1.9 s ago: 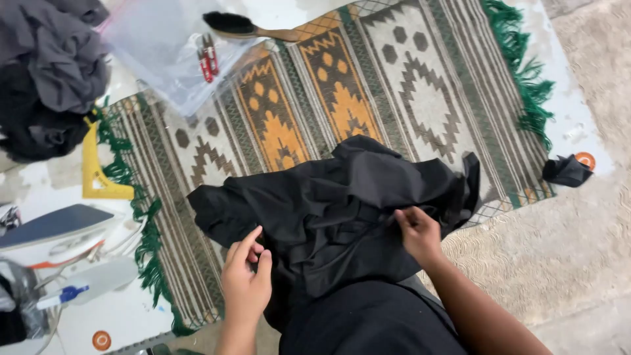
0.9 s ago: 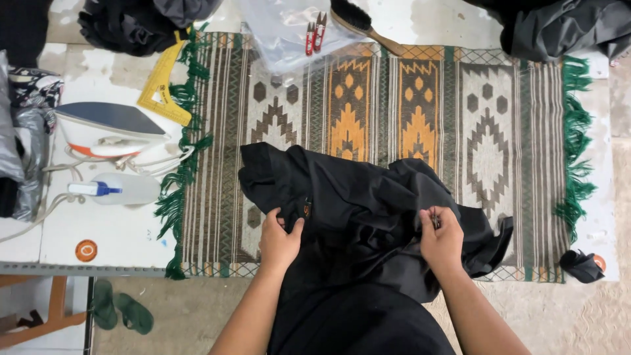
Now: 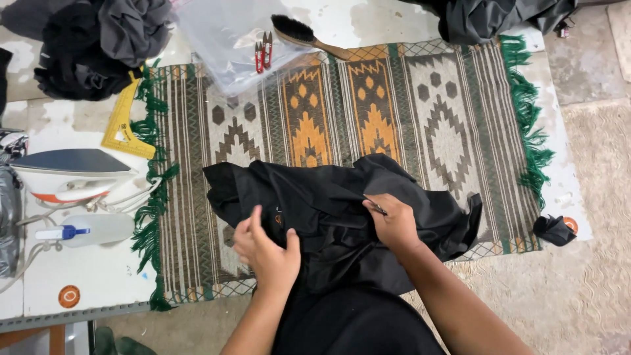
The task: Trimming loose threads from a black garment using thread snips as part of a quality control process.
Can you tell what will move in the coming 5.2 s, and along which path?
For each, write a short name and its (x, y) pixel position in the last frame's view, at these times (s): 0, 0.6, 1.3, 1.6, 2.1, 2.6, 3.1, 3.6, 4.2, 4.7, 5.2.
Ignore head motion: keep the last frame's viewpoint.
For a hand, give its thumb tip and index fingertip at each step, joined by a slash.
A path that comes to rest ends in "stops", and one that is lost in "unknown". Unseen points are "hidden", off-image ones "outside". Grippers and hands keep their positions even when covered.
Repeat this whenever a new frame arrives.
black button-up shirt: (340, 222) (395, 221) (379, 222) (362, 220) (333, 231) (331, 225) (304, 212) (309, 220) (313, 172) (315, 187) (324, 186)
black and silver thread snips: (377, 207) (485, 286) (455, 278) (442, 269) (393, 156) (353, 146) stops
left hand: (294, 232)/(266, 211) (414, 255)/(421, 253) (390, 260)/(396, 251) (301, 238)/(299, 228) (258, 256)/(262, 263) (243, 215)/(260, 217) (111, 204)/(130, 194) (262, 258)/(276, 257) (269, 218)/(269, 194) (252, 243)/(255, 219) (323, 241)/(317, 232)
right hand: (367, 202)/(364, 198) (471, 272)/(468, 277) (456, 277)/(448, 276) (441, 271)/(424, 263) (388, 166)/(397, 155) (289, 293)/(302, 260) (397, 185)/(395, 169) (399, 237)/(380, 230) (374, 224)/(360, 185) (408, 243)/(396, 235) (358, 276)/(347, 277)

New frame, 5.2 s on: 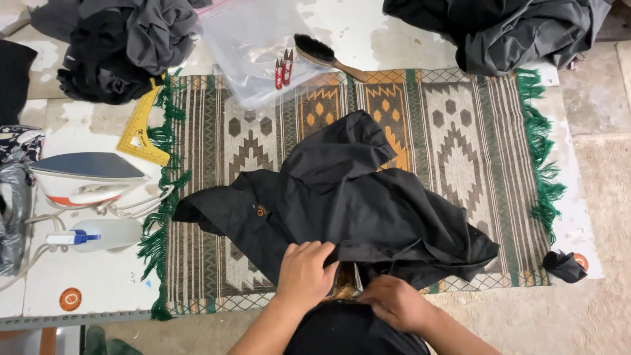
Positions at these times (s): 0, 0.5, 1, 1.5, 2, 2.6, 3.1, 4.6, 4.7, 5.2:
black button-up shirt: (340, 207) (347, 232) (326, 226) (334, 216) (333, 216) (338, 222) (344, 234) (368, 227) (369, 226) (356, 234)
left hand: (336, 263)/(331, 253) (378, 340)/(398, 330) (335, 349)/(374, 319) (268, 166)/(271, 175) (208, 185)/(210, 192) (211, 243)/(215, 231) (243, 259)/(266, 241) (290, 276)/(286, 268) (302, 276)/(300, 266) (293, 257)/(285, 250)
right hand: (370, 301)/(359, 301) (237, 325)/(229, 325) (181, 274)/(177, 278) (282, 208)/(282, 212) (419, 219)/(422, 216) (429, 250)/(432, 245) (439, 215)/(444, 205) (361, 241)/(348, 232) (324, 257)/(312, 240) (336, 209)/(336, 187)

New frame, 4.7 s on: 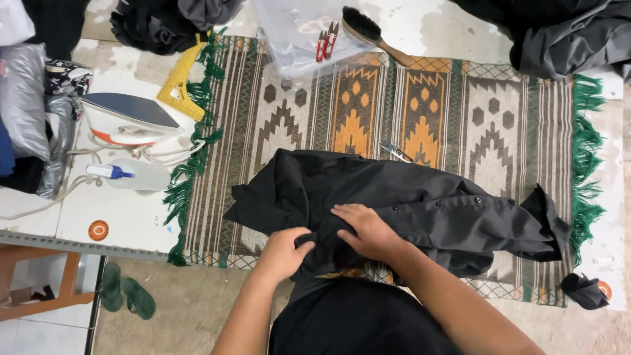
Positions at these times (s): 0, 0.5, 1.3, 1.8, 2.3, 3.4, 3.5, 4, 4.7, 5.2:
black button-up shirt: (389, 207) (374, 213) (374, 211) (364, 204) (385, 215) (401, 249) (401, 251) (401, 257) (396, 262) (392, 263)
left hand: (315, 243)/(315, 234) (309, 224)/(303, 216) (250, 210)/(235, 208) (242, 191)/(242, 195) (290, 233)/(289, 219) (300, 271)/(289, 261) (300, 273)/(283, 257) (317, 278)/(317, 268) (311, 285)/(316, 279) (304, 291)/(311, 277)
right hand: (339, 230)/(330, 211) (357, 186)/(362, 165) (341, 203)/(332, 166) (303, 246)/(296, 244) (302, 251)/(305, 251) (321, 280)/(319, 277) (319, 284)/(316, 283) (320, 291)/(321, 290) (318, 294)/(323, 290) (311, 292)/(319, 289)

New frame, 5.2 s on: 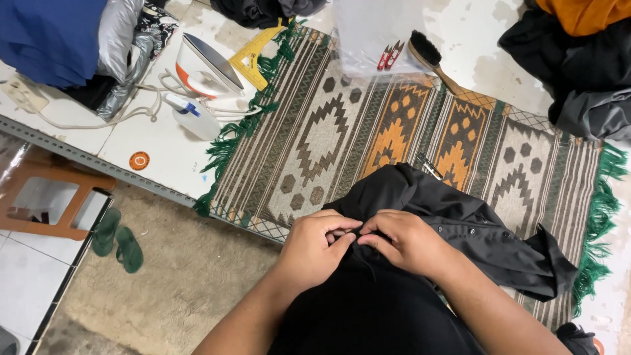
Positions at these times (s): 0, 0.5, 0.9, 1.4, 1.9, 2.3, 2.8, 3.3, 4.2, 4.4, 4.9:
black button-up shirt: (442, 225) (444, 222) (444, 225) (448, 228) (449, 227) (448, 226) (448, 223) (438, 222) (436, 222) (434, 222) (426, 225)
left hand: (351, 235)/(361, 225) (351, 231)/(360, 220) (355, 238)/(364, 226) (360, 245)/(368, 231) (356, 240)/(360, 222) (351, 234)/(352, 227) (347, 220)/(348, 224) (336, 229)/(321, 244) (334, 237)/(336, 221) (306, 227)/(315, 216) (299, 229)/(307, 228)
right hand: (359, 236)/(366, 236) (363, 238)/(365, 238) (365, 241)/(368, 235) (369, 243)/(374, 244) (363, 239)/(361, 231) (359, 235)/(354, 224) (354, 221)/(351, 216) (354, 248)/(350, 231) (354, 222)/(355, 222) (341, 233)/(341, 228) (351, 223)/(349, 191)

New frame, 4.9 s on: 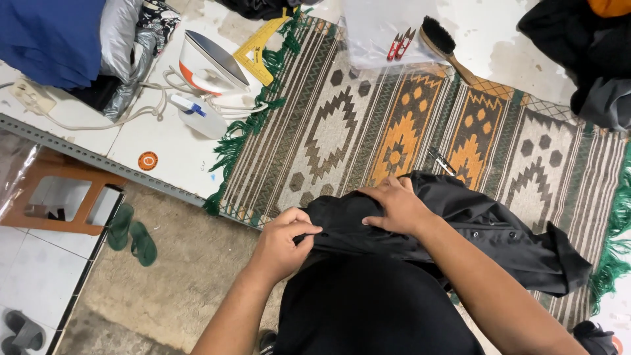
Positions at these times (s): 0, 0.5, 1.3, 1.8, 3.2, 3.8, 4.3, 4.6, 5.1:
black button-up shirt: (444, 227) (428, 228) (422, 210) (419, 212) (419, 209) (421, 208) (422, 209) stops
left hand: (311, 233)/(320, 232) (320, 215)/(338, 226) (309, 195)/(309, 184) (314, 216)/(311, 198) (325, 221)/(325, 220) (340, 221)/(340, 217) (338, 227)/(338, 219) (336, 226)/(339, 218) (329, 222)/(331, 217)
right hand: (364, 223)/(362, 190) (372, 209)/(362, 192) (404, 235)/(407, 225) (417, 193)/(411, 172) (346, 237)/(346, 231) (348, 234)/(352, 234) (347, 233)/(348, 220) (352, 235)/(348, 223) (347, 233)/(349, 231)

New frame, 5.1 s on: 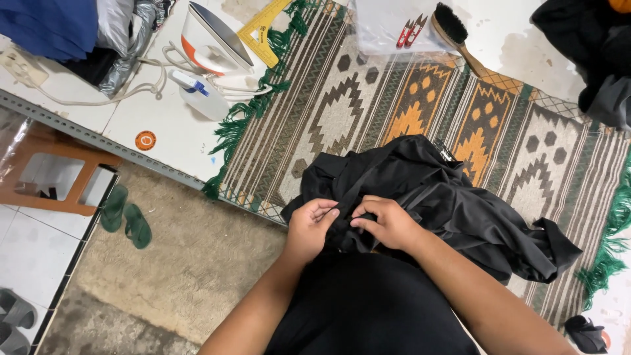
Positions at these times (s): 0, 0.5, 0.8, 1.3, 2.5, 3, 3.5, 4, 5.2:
left hand: (334, 210)/(336, 205) (340, 211)/(345, 207) (343, 211)/(347, 204) (347, 215)/(349, 205) (340, 212)/(341, 207) (318, 215)/(309, 209) (330, 198)/(330, 193) (335, 201)/(336, 198) (362, 209)/(366, 201)
right hand: (352, 221)/(353, 220) (351, 219)/(351, 219) (351, 214)/(352, 214) (348, 211)/(346, 189) (348, 207)/(351, 205) (379, 216)/(379, 209) (352, 233)/(352, 232) (364, 214)/(365, 213) (372, 211)/(370, 209)

